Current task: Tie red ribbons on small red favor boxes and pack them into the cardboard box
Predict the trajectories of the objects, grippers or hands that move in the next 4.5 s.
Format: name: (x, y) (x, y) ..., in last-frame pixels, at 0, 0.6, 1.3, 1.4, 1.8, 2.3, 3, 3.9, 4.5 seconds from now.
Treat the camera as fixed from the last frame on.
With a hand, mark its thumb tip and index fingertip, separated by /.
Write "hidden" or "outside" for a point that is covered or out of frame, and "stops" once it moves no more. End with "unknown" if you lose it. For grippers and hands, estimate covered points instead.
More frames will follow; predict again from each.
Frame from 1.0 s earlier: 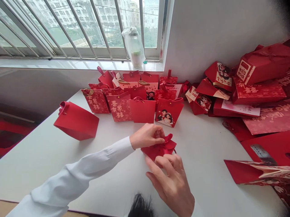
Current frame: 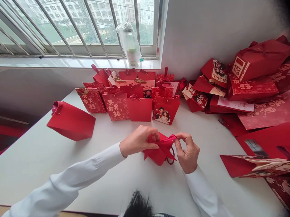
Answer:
left hand: (159, 147)/(157, 143) (161, 136)/(153, 143) (163, 141)/(156, 143) (162, 141)/(157, 144) (161, 131)/(155, 139) (157, 147)/(154, 145) (156, 147)/(153, 145) (153, 143)/(151, 142) (161, 146)/(158, 148)
right hand: (176, 137)/(175, 138) (175, 148)/(178, 147) (164, 156)/(168, 168) (165, 157)/(169, 170) (174, 156)/(176, 155) (150, 156)/(145, 155) (171, 150)/(167, 143) (162, 143)/(161, 146) (164, 143)/(162, 149)

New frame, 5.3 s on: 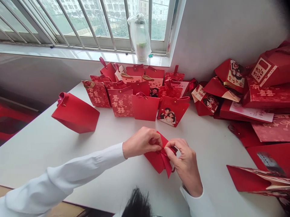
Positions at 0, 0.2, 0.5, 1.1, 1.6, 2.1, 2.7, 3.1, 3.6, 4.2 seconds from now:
left hand: (161, 147)/(160, 150) (163, 147)/(161, 149) (165, 148)/(160, 150) (166, 148)/(158, 149) (163, 140)/(156, 147) (167, 135)/(157, 145) (162, 136)/(154, 143) (166, 136)/(154, 143) (165, 138)/(155, 144) (156, 150)/(155, 148)
right hand: (168, 147)/(167, 153) (169, 146)/(168, 151) (169, 146)/(167, 151) (175, 152)/(178, 148) (168, 166)/(160, 166) (155, 180)/(156, 170) (160, 165)/(151, 166) (155, 182)/(150, 187) (166, 142)/(165, 138) (163, 151)/(163, 139)

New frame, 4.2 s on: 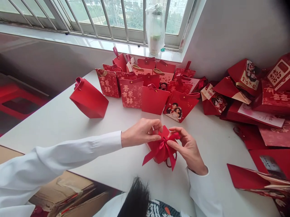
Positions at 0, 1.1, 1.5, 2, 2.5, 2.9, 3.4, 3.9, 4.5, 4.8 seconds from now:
plain red favor box with ribbon bow: (162, 146) (163, 148) (162, 148) (162, 148) (162, 148) (162, 148) (160, 149) (159, 148) (159, 152) (158, 150)
left hand: (163, 138)/(161, 136) (166, 142)/(164, 143) (165, 141)/(163, 143) (165, 144)/(162, 144) (168, 144)/(160, 144) (167, 141)/(161, 143) (166, 142)/(161, 144) (165, 143)/(160, 144) (168, 134)/(165, 136) (158, 137)/(159, 130)
right hand: (168, 140)/(169, 130) (168, 140)/(168, 142) (167, 140)/(167, 142) (167, 140)/(167, 142) (172, 143)/(180, 138) (166, 154)/(165, 162) (164, 157)/(156, 149) (160, 157)/(154, 165) (177, 164)/(173, 151) (171, 133)/(173, 127)

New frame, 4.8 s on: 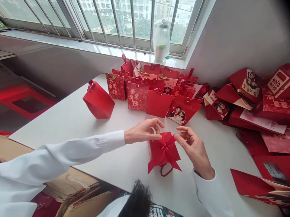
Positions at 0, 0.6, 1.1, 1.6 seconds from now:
left hand: (164, 137)/(164, 131) (158, 143)/(162, 132) (154, 140)/(161, 139) (158, 135)/(161, 137)
right hand: (176, 134)/(178, 128) (172, 142)/(172, 139) (177, 144)/(177, 135) (181, 143)/(179, 136)

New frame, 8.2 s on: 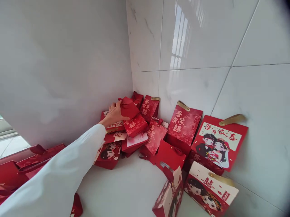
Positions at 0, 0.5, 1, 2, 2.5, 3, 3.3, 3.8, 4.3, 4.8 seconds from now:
red favor box with gold characters and ribbon: (128, 109) (120, 112) outside outside outside outside outside outside outside outside
left hand: (133, 117)/(120, 100) (127, 121)/(117, 98) outside unknown

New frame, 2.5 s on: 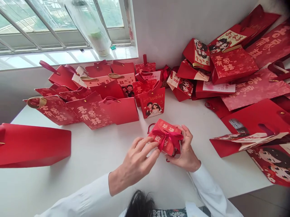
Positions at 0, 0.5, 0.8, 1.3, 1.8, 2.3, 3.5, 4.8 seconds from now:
left hand: (156, 154)/(159, 155) (159, 131)/(159, 130) (163, 126)/(161, 130) (159, 130)/(159, 132) (158, 133)/(164, 128) (164, 130)/(164, 126) (161, 123)/(164, 124) (166, 129)/(163, 131)
right hand: (167, 153)/(183, 126) (180, 132)/(180, 122) (175, 134)/(172, 129) (168, 132)/(166, 129) (169, 132)/(167, 129) (169, 133)/(168, 129) (172, 133)/(169, 131) (176, 138)/(178, 133)

